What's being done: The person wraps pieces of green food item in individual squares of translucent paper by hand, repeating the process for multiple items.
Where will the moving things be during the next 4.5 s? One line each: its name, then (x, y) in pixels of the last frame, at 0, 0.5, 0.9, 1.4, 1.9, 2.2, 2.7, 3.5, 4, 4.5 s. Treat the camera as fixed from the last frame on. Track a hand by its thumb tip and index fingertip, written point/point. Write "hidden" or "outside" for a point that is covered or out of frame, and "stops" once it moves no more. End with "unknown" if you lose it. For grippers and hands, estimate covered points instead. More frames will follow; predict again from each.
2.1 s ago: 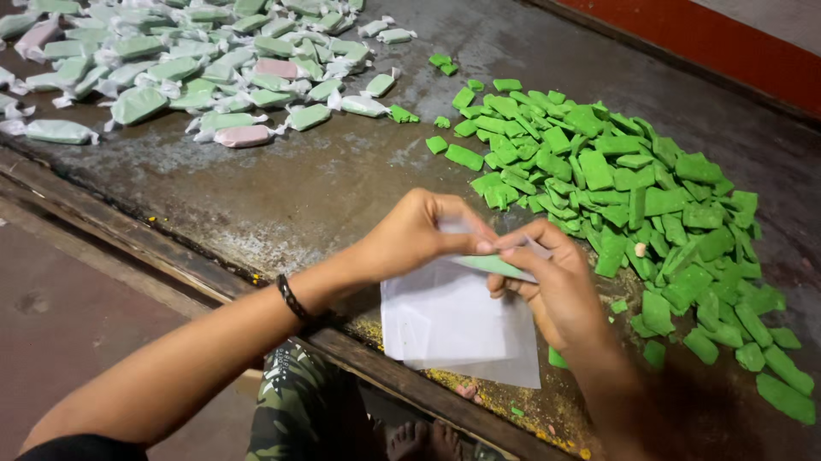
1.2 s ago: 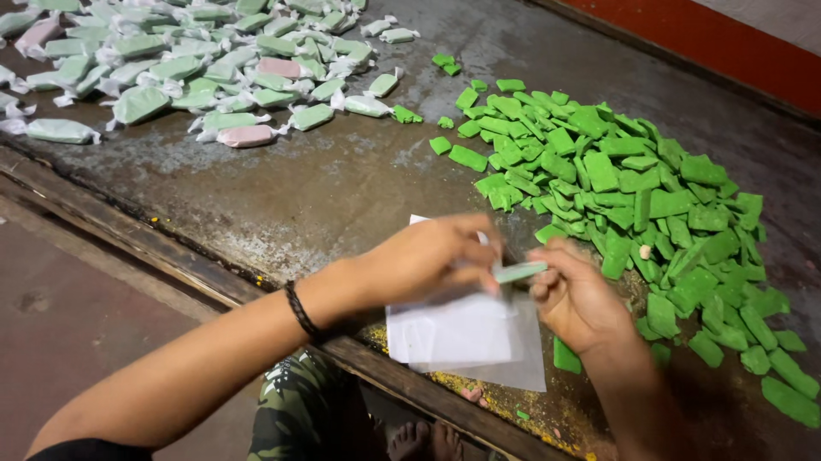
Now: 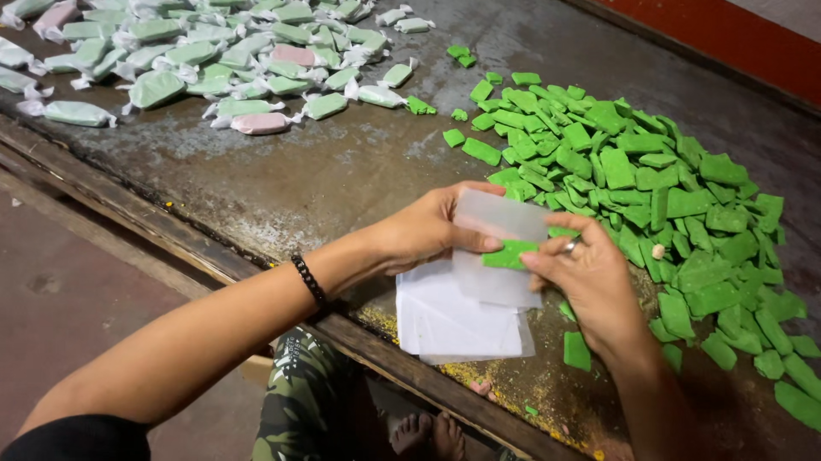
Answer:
green candy piece: (511, 255) (518, 237) (528, 233) (494, 232) (514, 247) (528, 238) (530, 271) hidden hidden hidden
translucent paper square: (498, 248) (519, 245) (537, 235) (507, 224) (522, 242) (526, 238) (530, 271) hidden hidden hidden
green candy piece: hidden hidden hidden hidden hidden hidden hidden (519, 273) (381, 290) (499, 248)
left hand: (498, 243)/(502, 194) (508, 242)/(508, 227) (474, 193)/(469, 152) (497, 224)/(485, 202) (509, 264)/(509, 241) (513, 260)/(525, 218) (519, 282)/(500, 283) (486, 214)/(460, 209) (471, 211)/(471, 167) (479, 218)/(473, 207)
right hand: (531, 256)/(548, 221) (536, 249)/(543, 262) (550, 236)/(544, 233) (508, 260)/(525, 257) (534, 246)/(534, 237) (560, 233)/(557, 232) (529, 260)/(539, 251) (571, 241)/(561, 226) (404, 319)/(386, 276) (530, 242)/(526, 241)

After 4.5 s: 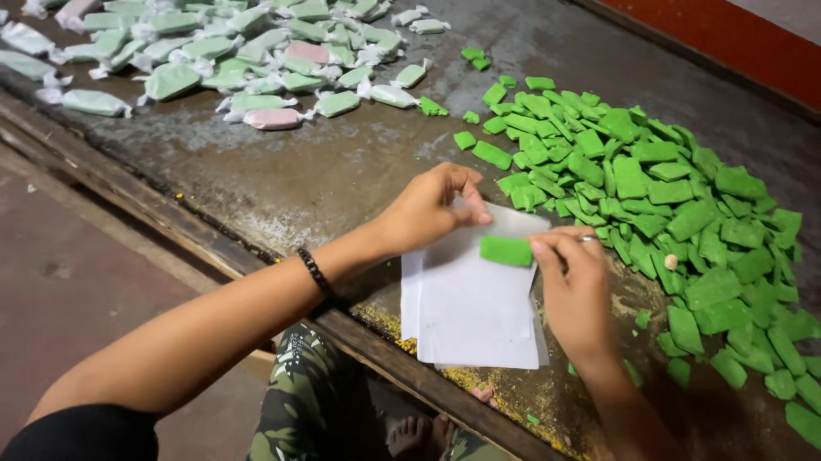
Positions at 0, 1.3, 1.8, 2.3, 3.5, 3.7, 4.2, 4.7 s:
green candy piece: (505, 251) (516, 228) (515, 233) (539, 231) (539, 236) (538, 251) hidden hidden
translucent paper square: (488, 254) (511, 233) (517, 231) (545, 221) (539, 236) (538, 251) hidden hidden
translucent paper square: hidden hidden hidden hidden hidden hidden (486, 296) (500, 242)
left hand: (486, 219)/(480, 209) (510, 234)/(506, 184) (511, 227)/(508, 187) (482, 226)/(512, 144) (516, 236)/(514, 244) (519, 261)/(508, 255) (505, 289)/(483, 252) (505, 211)/(498, 216)
right hand: (536, 245)/(533, 244) (515, 237)/(523, 227) (527, 234)/(530, 234) (558, 242)/(556, 240) (572, 239)/(573, 247) (574, 235)/(580, 243) (661, 292)/(675, 287) (542, 264)/(538, 243)

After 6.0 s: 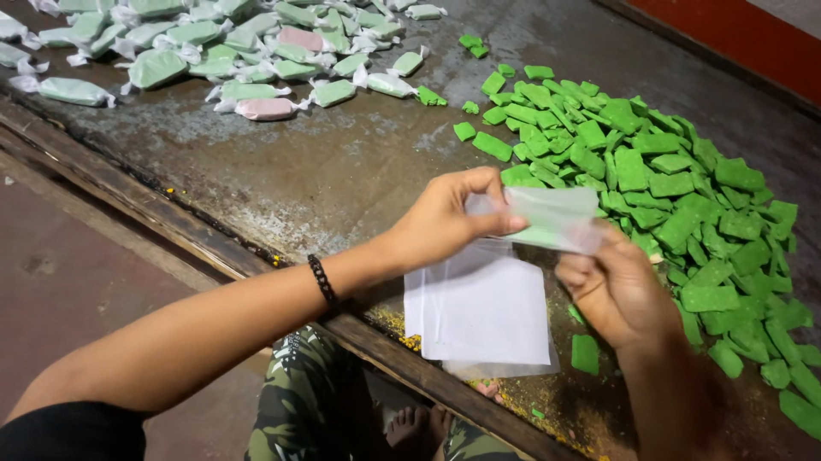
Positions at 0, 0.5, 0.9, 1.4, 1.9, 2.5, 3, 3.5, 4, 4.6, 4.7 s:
translucent paper square: (539, 218) (536, 233) (548, 235) hidden hidden hidden hidden hidden hidden hidden hidden
green candy piece: hidden hidden hidden hidden hidden (569, 225) (578, 227) (571, 229) (570, 233) (533, 261) (518, 254)
translucent paper square: hidden hidden hidden hidden hidden (492, 307) (475, 278) (489, 256) (495, 279) (503, 251) (518, 241)
left hand: (527, 226)/(510, 215) (529, 257)/(536, 227) (530, 243)/(520, 250) (469, 139)/(466, 95) (465, 255)/(461, 222) (481, 296)/(487, 242) (484, 209)/(468, 218) (459, 222)/(476, 186) (495, 256)/(440, 238) (478, 213)/(479, 218) (508, 219)/(505, 223)
right hand: (578, 232)/(567, 214) (571, 238)/(568, 228) (586, 228)/(588, 237) (626, 224)/(617, 217) (578, 357)/(571, 323) (586, 237)/(584, 222) (588, 240)/(597, 224) (583, 239)/(591, 226) (580, 243)/(586, 228) (545, 270)/(546, 254) (534, 262)/(533, 244)

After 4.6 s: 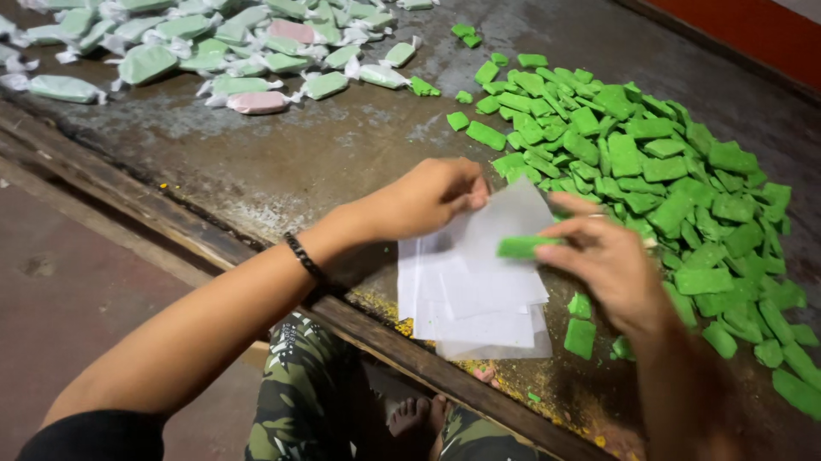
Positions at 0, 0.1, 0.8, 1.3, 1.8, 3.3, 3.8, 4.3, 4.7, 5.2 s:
green candy piece: (527, 247) (513, 241) (514, 215) (513, 200) (527, 218) (533, 224) hidden hidden hidden hidden
translucent paper square: (498, 237) (512, 226) (505, 215) (508, 205) (530, 218) (532, 225) hidden hidden hidden hidden
green candy piece: (569, 217) (569, 217) (569, 217) (569, 217) (569, 217) (569, 217) (574, 228) (585, 219) (595, 426) (595, 426)
translucent paper square: hidden hidden hidden hidden hidden hidden (481, 272) (497, 236) (483, 245) (488, 241)
left hand: (472, 200)/(473, 205) (501, 205)/(499, 209) (505, 202)/(504, 177) (503, 208)/(504, 176) (496, 186)/(505, 178) (513, 221)/(499, 227) (465, 242)/(462, 226) (465, 203)/(460, 200) (459, 191)/(455, 200) (458, 194)/(452, 199)
right hand: (540, 255)/(540, 240) (529, 248)/(528, 230) (549, 225)/(529, 205) (538, 219)/(521, 222) (535, 222)/(540, 214) (560, 216)/(579, 225) (554, 245)/(567, 245) (594, 237)/(596, 207) (640, 239)/(637, 250) (617, 404)/(623, 395)

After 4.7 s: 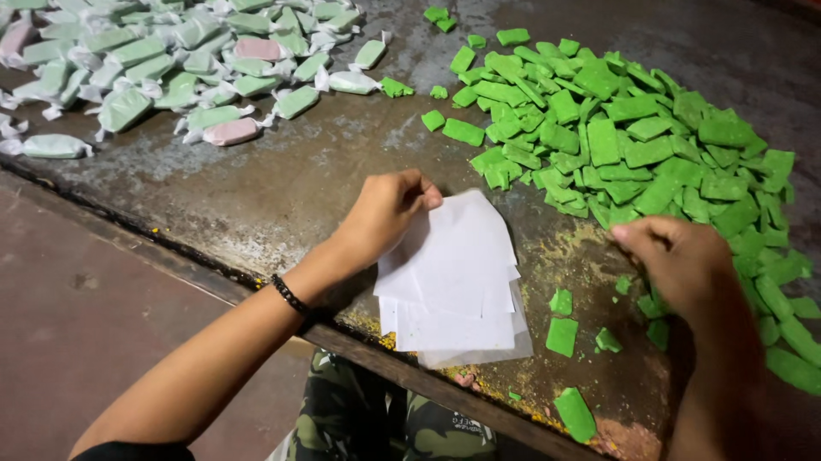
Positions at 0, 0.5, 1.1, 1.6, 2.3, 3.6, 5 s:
green candy piece: (575, 415) (575, 415) (503, 272) (481, 253) (485, 239) (474, 231) hidden
translucent paper square: (459, 250) (464, 244) (461, 218) (482, 250) (483, 233) (483, 222) hidden
left hand: (431, 198)/(428, 208) (431, 201)/(425, 207) (444, 195)/(447, 199) (464, 244)/(477, 189) (481, 235)/(479, 207) (473, 223)/(462, 213) (436, 222)/(414, 195)
right hand: (615, 231)/(615, 239) (591, 396)/(598, 387) (532, 290)/(525, 260) (516, 242)/(506, 228) (490, 256)/(509, 207) (487, 258)/(528, 175) (666, 267)/(731, 253)

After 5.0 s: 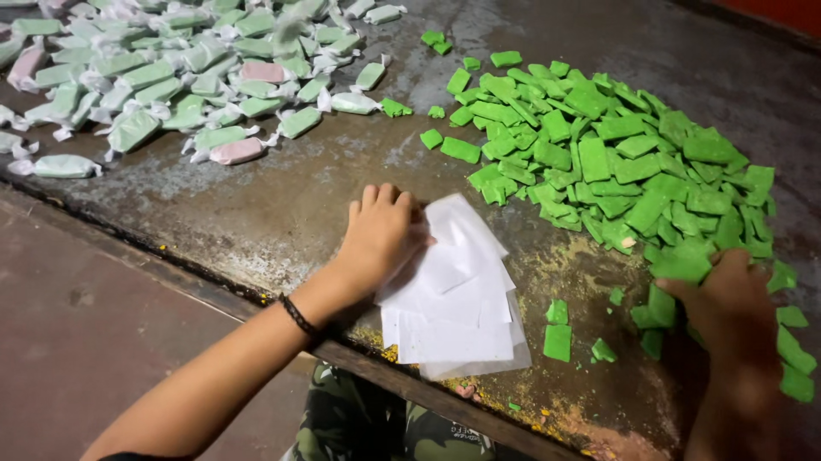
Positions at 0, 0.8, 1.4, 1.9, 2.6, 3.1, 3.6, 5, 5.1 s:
green candy piece: (682, 262) (553, 254) (488, 258) (481, 268) (487, 262) (484, 262) (488, 259) hidden hidden
translucent paper square: (459, 243) (460, 221) (464, 266) (471, 264) (492, 260) (491, 254) (491, 258) hidden hidden
green candy piece: hidden hidden hidden hidden hidden hidden hidden (544, 242) (513, 253)
left hand: (435, 239)/(413, 213) (424, 200)/(401, 217) (465, 253)/(464, 218) (460, 258)/(468, 210) (444, 228)/(457, 193) (479, 262)/(474, 252) (472, 248)/(476, 245) (436, 213)/(409, 228) (441, 225)/(442, 185)
right hand: (658, 281)/(719, 267) (566, 266)/(572, 242) (522, 240)/(539, 199) (500, 281)/(496, 270) (500, 269)/(496, 265) (488, 289)/(530, 213) (521, 270)/(520, 258) (569, 264)/(562, 268) (532, 275)/(536, 269)

